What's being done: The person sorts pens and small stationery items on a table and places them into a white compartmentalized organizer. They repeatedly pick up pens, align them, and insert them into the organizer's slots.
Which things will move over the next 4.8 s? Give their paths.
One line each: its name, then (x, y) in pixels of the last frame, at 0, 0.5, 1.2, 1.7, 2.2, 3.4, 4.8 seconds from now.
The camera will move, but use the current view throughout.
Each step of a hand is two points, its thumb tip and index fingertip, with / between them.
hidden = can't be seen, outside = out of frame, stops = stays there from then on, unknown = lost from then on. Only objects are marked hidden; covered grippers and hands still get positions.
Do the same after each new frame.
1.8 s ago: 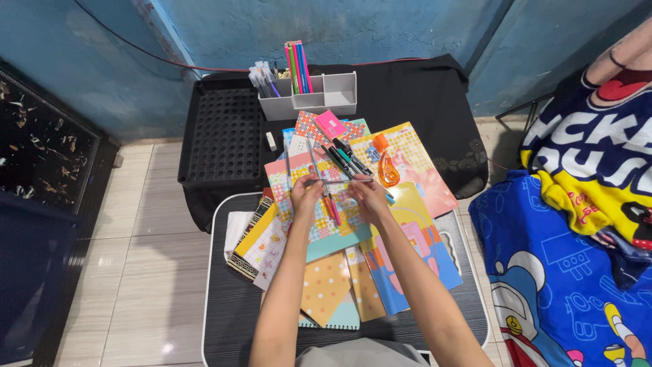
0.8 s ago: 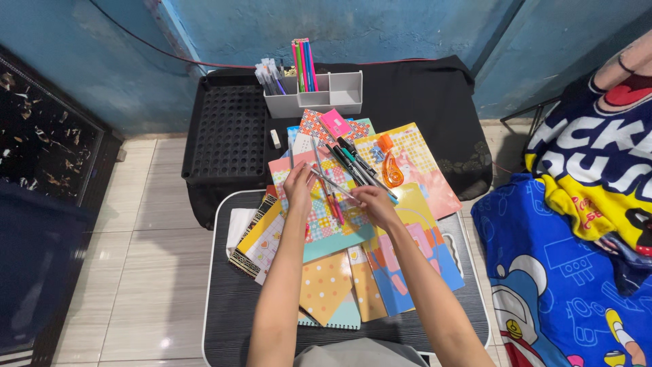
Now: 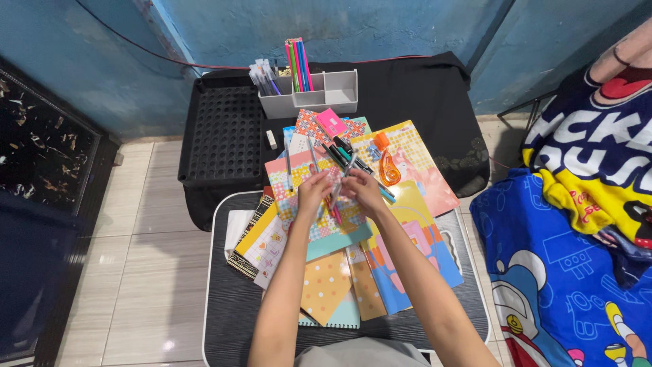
clear pen with black grip: (343, 175) (348, 174) (343, 175) (329, 151) (284, 60) (279, 66) hidden
left hand: (326, 178)/(328, 171) (323, 186)/(328, 187) (315, 186)/(318, 181) (310, 173)/(309, 166) (279, 96)/(277, 85) (273, 105)/(271, 96) (333, 180)/(331, 174)
right hand: (347, 180)/(347, 172) (351, 175)/(351, 170) (364, 171)/(360, 166) (345, 140)/(345, 135) (291, 44)/(293, 33) (286, 68)/(288, 57) (335, 204)/(340, 195)

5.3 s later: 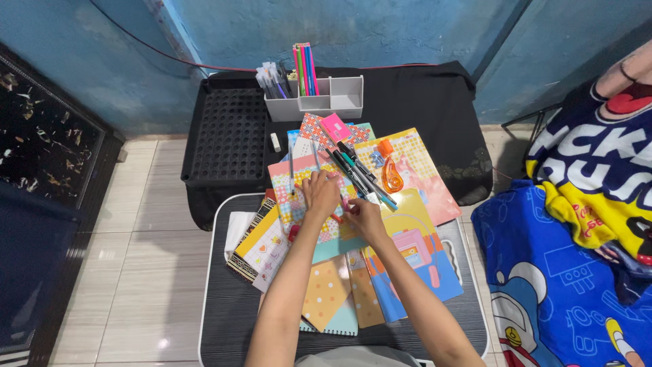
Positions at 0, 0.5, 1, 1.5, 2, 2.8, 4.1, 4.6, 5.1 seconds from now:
clear pen with pink grip: (343, 202) (340, 187) (332, 181) (336, 186) (331, 185) (330, 183) (343, 182) (336, 170) (290, 83)
left hand: (335, 187)/(337, 178) (335, 178)/(324, 163) (315, 181)/(311, 176) (321, 189)/(316, 185) (313, 188)/(307, 178) (304, 183)/(300, 176) (322, 200)/(330, 199) (318, 191)/(320, 184) (281, 100)/(278, 89)
right hand: (346, 213)/(349, 203) (354, 207)/(353, 198) (350, 184)/(350, 177) (336, 188)/(336, 183) (351, 184)/(350, 178) (361, 186)/(354, 177) (347, 185)/(346, 174) (346, 160)/(343, 152) (291, 67)/(295, 59)

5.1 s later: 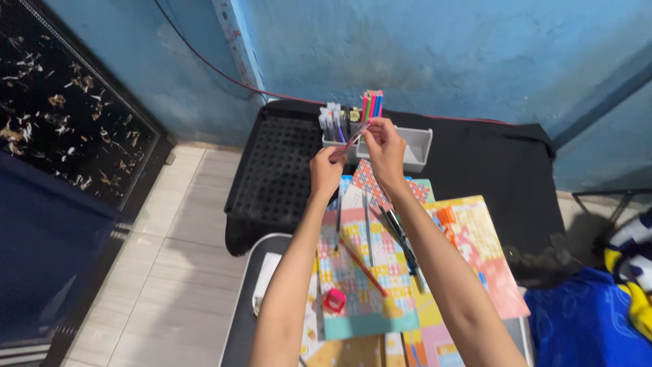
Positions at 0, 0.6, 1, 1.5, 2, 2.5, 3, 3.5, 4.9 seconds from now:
clear pen with pink grip: (354, 139) (346, 126) hidden hidden hidden hidden hidden hidden hidden
clear pen with dark gray grip: (338, 219) (338, 219) (338, 219) (338, 219) (338, 219) (340, 216) (345, 211) (390, 219) (383, 248)
left hand: (343, 157)/(342, 146) (338, 148)/(339, 139) (336, 155)/(337, 145) (339, 184)/(339, 174) (336, 224)/(337, 216) (337, 239)/(334, 228) (338, 238)/(335, 229) (373, 247)/(372, 239) (374, 234)/(381, 221)
right hand: (364, 131)/(370, 123) (349, 126)/(353, 119) (352, 128)/(358, 121) (363, 169)/(365, 164) (352, 207)/(355, 204) (341, 198)/(347, 197) (353, 193)/(350, 193) (406, 204)/(401, 200) (395, 266)/(388, 256)

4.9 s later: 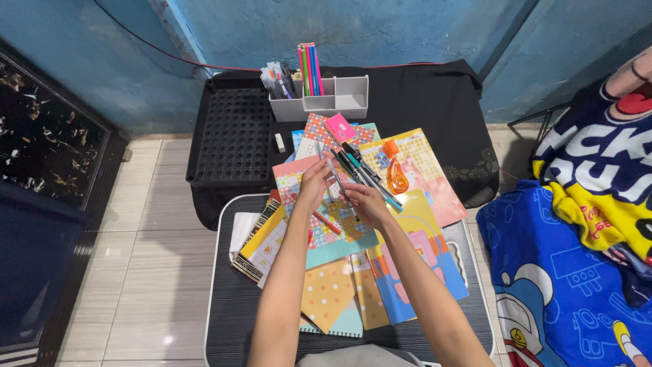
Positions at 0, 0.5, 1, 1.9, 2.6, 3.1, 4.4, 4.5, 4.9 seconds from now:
clear pen with dark gray grip: (337, 179) (333, 176) (330, 177) (327, 173) (277, 65) (273, 66) hidden hidden hidden
left hand: (327, 168)/(332, 157) (311, 174)/(310, 167) (321, 175)/(320, 170) (305, 165)/(305, 162) (277, 77)/(274, 67) (270, 90)/(269, 80) (304, 138)/(303, 123) (308, 147)/(307, 135) (302, 183)/(301, 172)
right hand: (348, 191)/(342, 185) (367, 181)/(363, 178) (345, 197)/(336, 177) (355, 188)/(352, 183) (283, 72)/(285, 64) (278, 69)/(281, 64) (315, 125)/(314, 119) (318, 136)/(318, 132) (322, 186)/(321, 181)

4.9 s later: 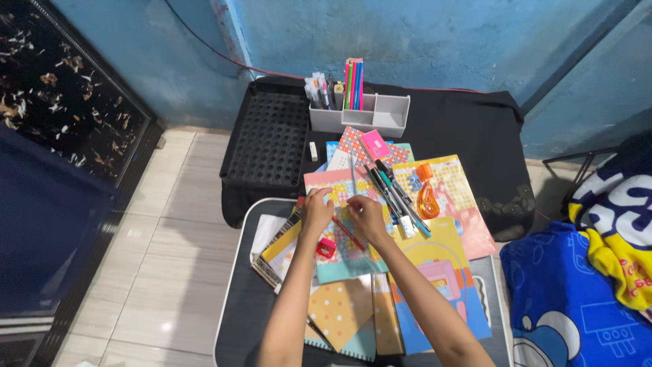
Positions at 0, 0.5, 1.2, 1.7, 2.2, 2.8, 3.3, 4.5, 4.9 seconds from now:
orange pen: (346, 231) (336, 222) (349, 226) (374, 211) (375, 208) (375, 212) (366, 211) (359, 226) (374, 212)
left hand: (330, 201)/(330, 190) (329, 223)/(334, 218) (337, 230)/(338, 224) (353, 215)/(353, 207) (345, 211)/(350, 206) (358, 214)/(357, 209) (346, 212)/(345, 206) (345, 200)/(346, 193) (350, 213)/(357, 209)
right hand: (349, 208)/(350, 202) (344, 236)/(345, 230) (366, 239)/(369, 236) (395, 216)/(397, 212) (394, 212)/(394, 205) (378, 216)/(377, 210) (395, 215)/(390, 211) (369, 237)/(365, 228) (377, 218)/(378, 206)

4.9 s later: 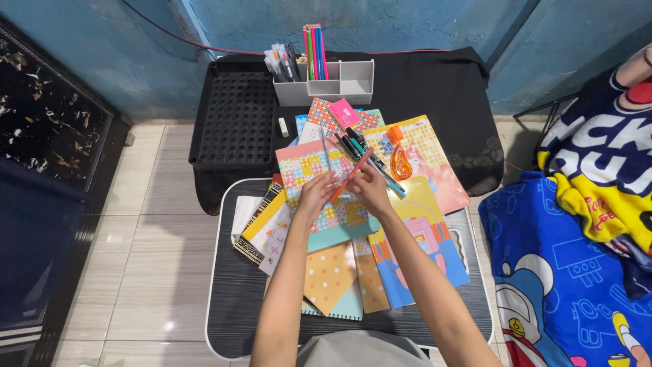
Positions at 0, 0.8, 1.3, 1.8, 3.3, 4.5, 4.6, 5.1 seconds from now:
orange pen: (351, 174) (349, 170) (345, 164) (321, 110) (274, 67) stops
left hand: (327, 177)/(333, 173) (326, 183)/(327, 177) (317, 177)/(319, 172) (310, 134)/(309, 129) (289, 96)/(285, 83) (324, 170)/(326, 163) (324, 171)/(326, 165) (325, 163)/(321, 157)
right hand: (354, 179)/(354, 167) (367, 165)/(369, 160) (363, 160)/(366, 150) (328, 92)/(326, 86) (304, 77)/(303, 70) (332, 178)/(338, 168) (332, 177)/(338, 168) (342, 181)/(348, 178)

